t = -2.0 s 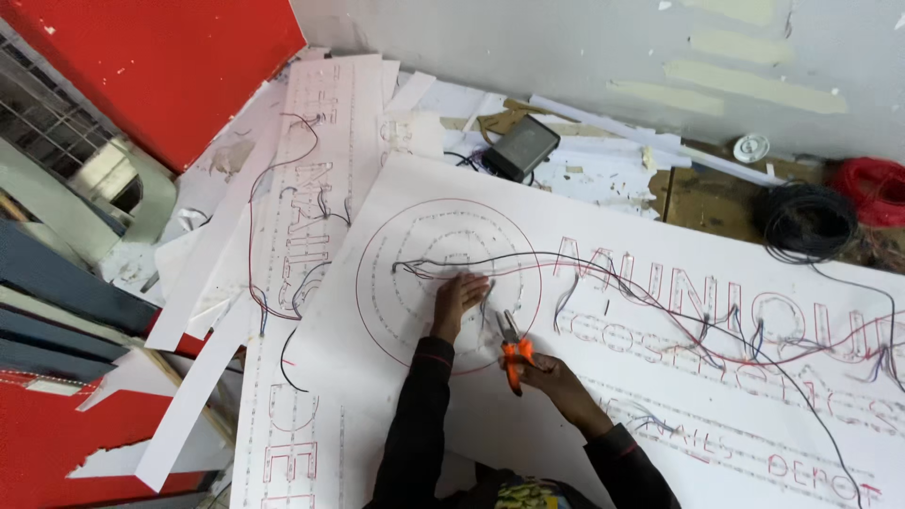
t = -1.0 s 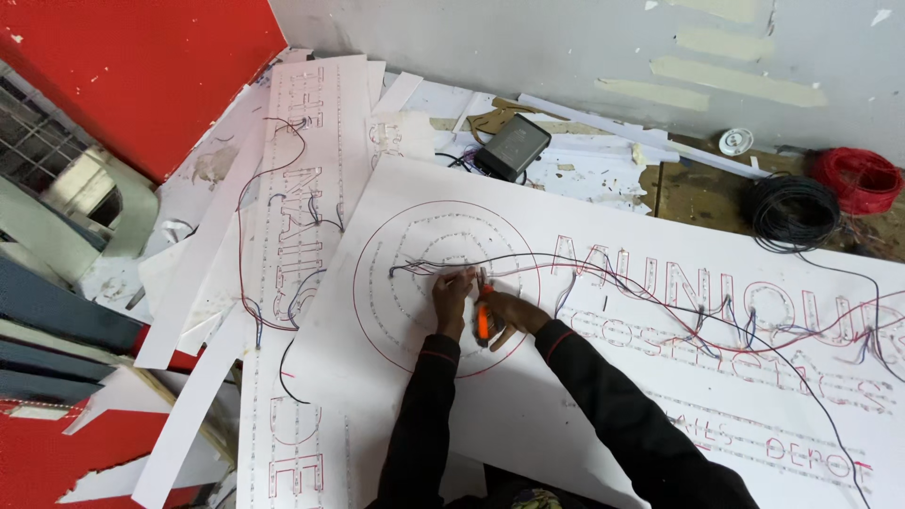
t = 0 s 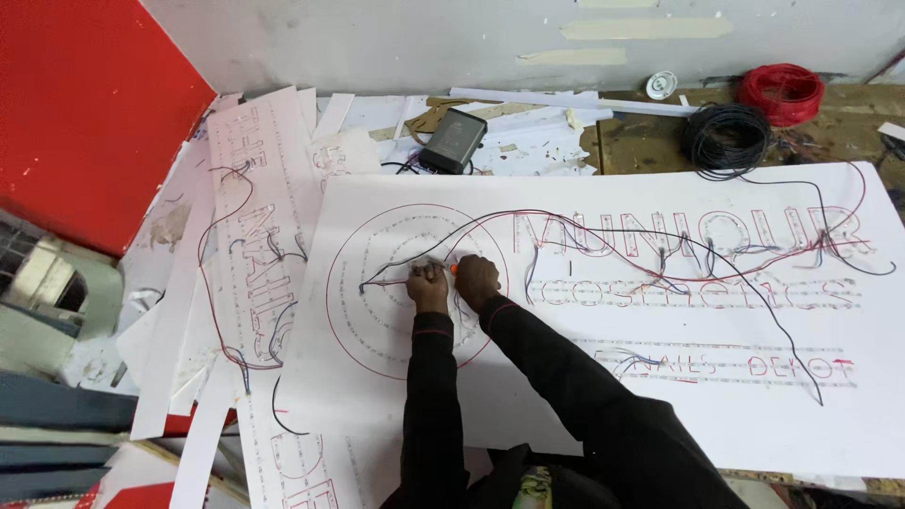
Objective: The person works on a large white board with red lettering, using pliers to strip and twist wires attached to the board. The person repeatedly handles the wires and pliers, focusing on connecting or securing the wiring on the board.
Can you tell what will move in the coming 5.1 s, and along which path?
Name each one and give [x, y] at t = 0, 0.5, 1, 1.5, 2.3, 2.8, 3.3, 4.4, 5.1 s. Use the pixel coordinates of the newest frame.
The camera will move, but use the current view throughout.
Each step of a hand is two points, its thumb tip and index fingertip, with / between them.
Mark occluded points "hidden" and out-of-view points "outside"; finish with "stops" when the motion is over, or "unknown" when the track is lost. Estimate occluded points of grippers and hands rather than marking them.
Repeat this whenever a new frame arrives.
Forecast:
orange-handled pliers: [454, 267] [451, 270] [470, 281] [472, 298] [459, 287] [456, 270] [451, 265] [515, 316] [515, 316]
long red and black wires: [506, 213] [497, 220] [498, 220] [515, 214] [514, 237] [518, 226] [516, 227] [541, 259] [552, 265]
left hand: [401, 274]/[409, 264] [407, 260]/[407, 261] [408, 264]/[415, 254] [407, 234]/[414, 240] [424, 258]/[421, 249] [416, 266]/[406, 246] [422, 270]/[415, 250] [434, 268]/[435, 265] [434, 265]/[431, 267]
right hand: [458, 281]/[467, 280] [454, 278]/[462, 278] [453, 304]/[467, 295] [459, 323]/[472, 315] [429, 295]/[451, 291] [461, 281]/[467, 276] [460, 274]/[467, 271] [459, 271]/[459, 272] [491, 266]/[489, 266]

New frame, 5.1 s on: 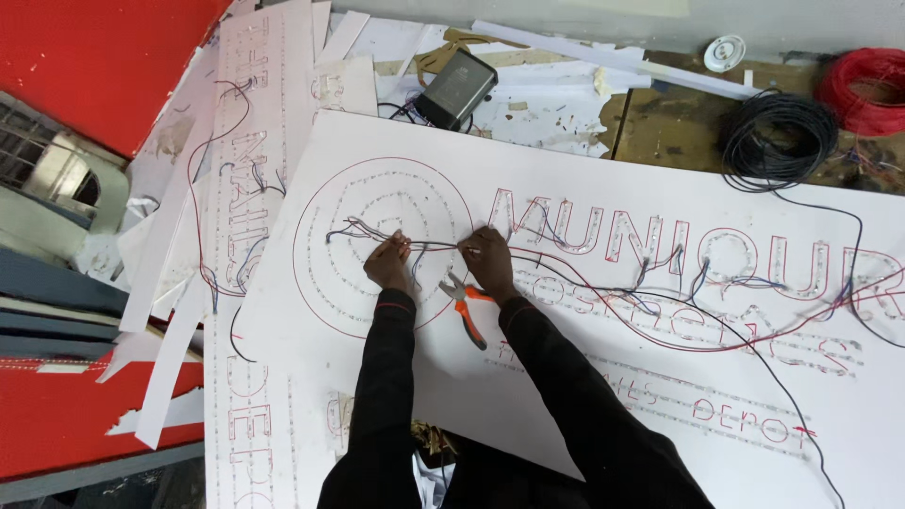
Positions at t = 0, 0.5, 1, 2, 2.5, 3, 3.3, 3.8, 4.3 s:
long red and black wires: [520, 252] [524, 249] [517, 246] [487, 241] [496, 239] [478, 234] [479, 233] [476, 231] [472, 226]
left hand: [401, 229]/[398, 230] [403, 226]/[399, 231] [397, 250]/[387, 240] [403, 239]/[396, 248] [407, 259]/[410, 262] [388, 273]/[392, 255] [400, 277]/[404, 275] [407, 237]/[411, 236] [406, 234]/[406, 235]
right hand: [450, 243]/[448, 243] [444, 244]/[451, 244] [442, 243]/[446, 238] [426, 237]/[427, 235] [447, 248]/[449, 238] [392, 261]/[395, 259] [419, 256]/[419, 254] [411, 239]/[409, 237] [399, 238]/[405, 234]

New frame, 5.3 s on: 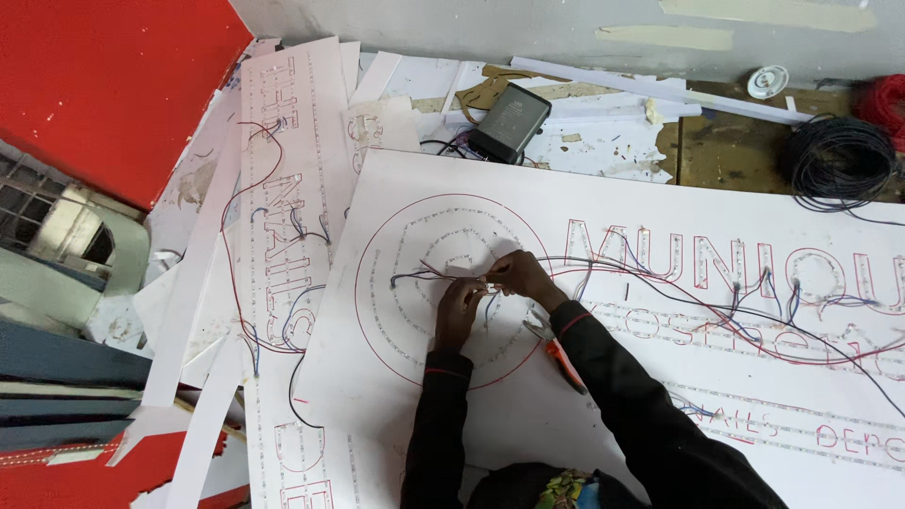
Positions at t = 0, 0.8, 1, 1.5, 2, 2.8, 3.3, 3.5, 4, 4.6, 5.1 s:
right hand: [480, 283]/[484, 284] [481, 274]/[484, 278] [480, 275]/[482, 278] [490, 290]/[492, 291] [488, 296]/[488, 306] [498, 273]/[502, 278] [483, 296]/[487, 302] [489, 285]/[485, 287] [501, 273]/[503, 272] [479, 296]/[489, 296] [477, 279]/[482, 282]

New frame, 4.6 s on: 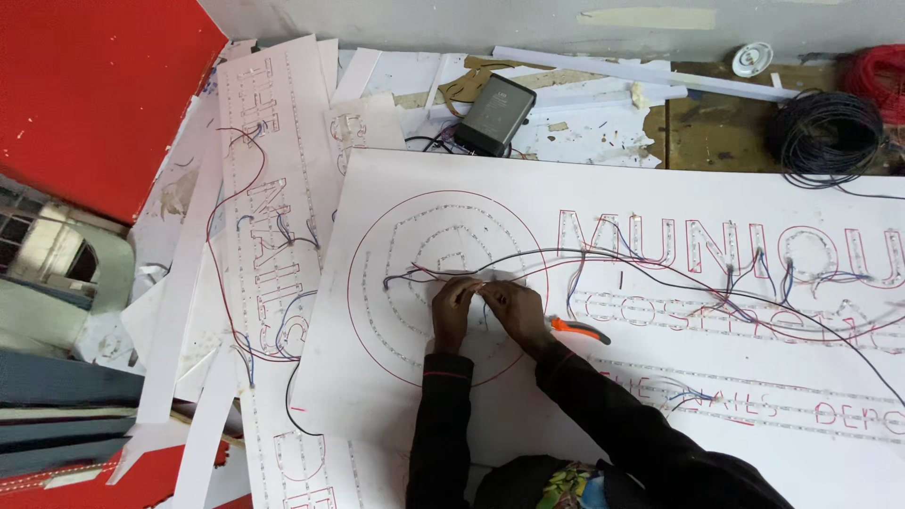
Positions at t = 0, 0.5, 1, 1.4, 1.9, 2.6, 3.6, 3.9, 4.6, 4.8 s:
right hand: [474, 291]/[485, 291] [471, 274]/[476, 277] [483, 270]/[480, 271] [484, 285]/[478, 278] [476, 273]/[481, 292] [478, 283]/[475, 287] [493, 274]/[490, 278] [479, 281]/[472, 281] [472, 275]/[473, 292] [479, 290]/[480, 304]

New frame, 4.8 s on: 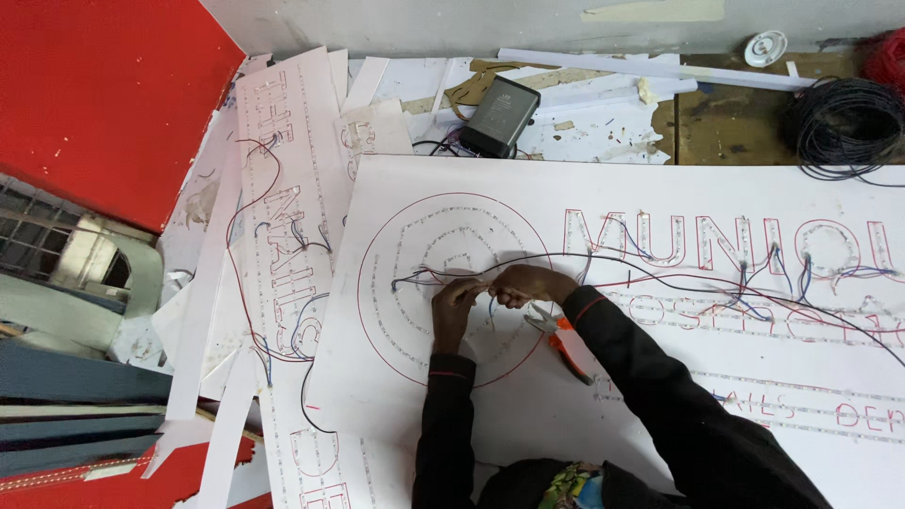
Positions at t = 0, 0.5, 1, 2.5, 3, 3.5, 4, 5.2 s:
left hand: [486, 283]/[489, 280] [484, 303]/[476, 311] [489, 277]/[487, 293] [494, 273]/[474, 279] [492, 289]/[480, 276] [482, 273]/[480, 269] [494, 273]/[485, 272] [479, 278]/[484, 279]
right hand: [483, 292]/[485, 305] [497, 294]/[492, 293] [489, 305]/[477, 288] [483, 282]/[487, 270] [479, 278]/[479, 276] [470, 273]/[472, 267] [469, 274]/[477, 267] [483, 285]/[480, 274]

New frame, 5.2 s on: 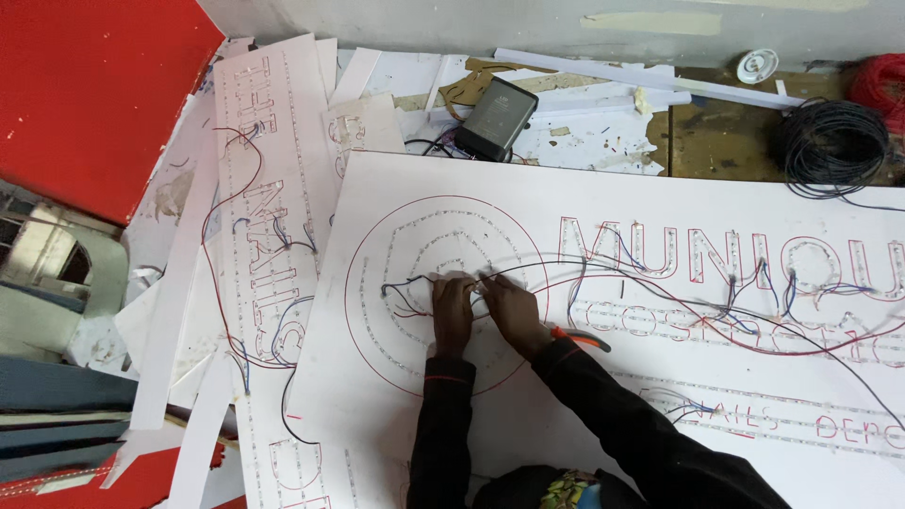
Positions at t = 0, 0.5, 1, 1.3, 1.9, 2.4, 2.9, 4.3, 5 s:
right hand: [477, 290]/[474, 278] [471, 271]/[474, 276] [472, 267]/[478, 263] [477, 296]/[483, 291] [473, 275]/[480, 279] [478, 295]/[482, 292] [472, 278]/[473, 280] [466, 279]/[474, 281] [488, 290]/[485, 280]

